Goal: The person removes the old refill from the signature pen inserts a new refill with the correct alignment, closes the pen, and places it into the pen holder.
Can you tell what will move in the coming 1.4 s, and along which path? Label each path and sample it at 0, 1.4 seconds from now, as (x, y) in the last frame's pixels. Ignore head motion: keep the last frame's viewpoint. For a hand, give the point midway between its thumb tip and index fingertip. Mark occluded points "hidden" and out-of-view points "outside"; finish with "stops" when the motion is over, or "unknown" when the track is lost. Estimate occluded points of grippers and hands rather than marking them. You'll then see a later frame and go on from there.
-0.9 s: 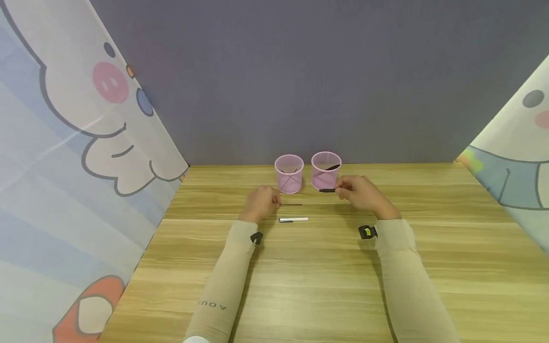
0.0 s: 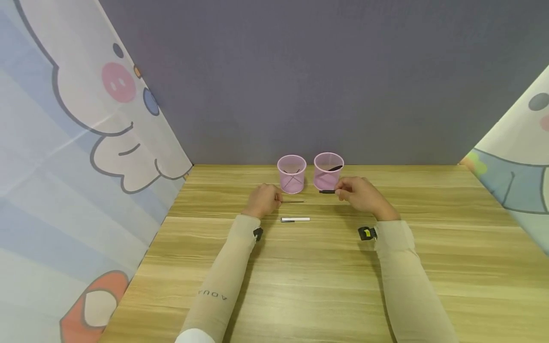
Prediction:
left hand: (279, 205) (291, 163)

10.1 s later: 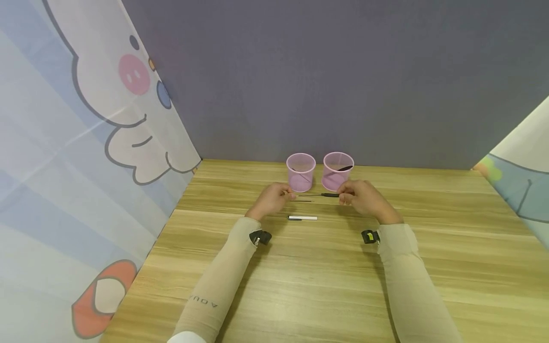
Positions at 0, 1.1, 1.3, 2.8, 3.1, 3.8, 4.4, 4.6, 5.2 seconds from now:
left hand: (295, 199) (297, 197) (297, 197) (298, 198) (298, 197) (300, 199) (301, 199) (301, 200) (299, 211)

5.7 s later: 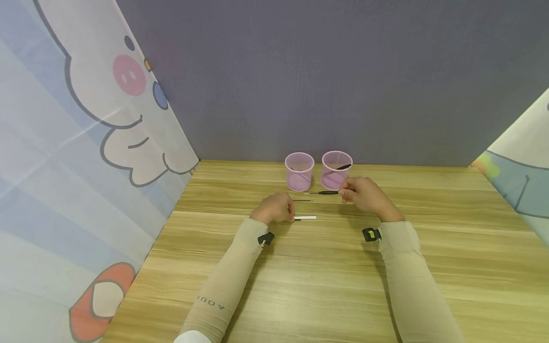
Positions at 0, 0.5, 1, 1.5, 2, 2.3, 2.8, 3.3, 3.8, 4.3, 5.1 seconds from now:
white pen barrel: (303, 218) (302, 214) (301, 212) (297, 206) (295, 202) (294, 200) (294, 199) (295, 200) (297, 201) (299, 201) (303, 200)
left hand: (292, 223) (291, 221) (289, 214) (286, 210) (284, 207) (284, 206) (284, 206) (284, 205) (286, 206) (288, 206) (293, 205)

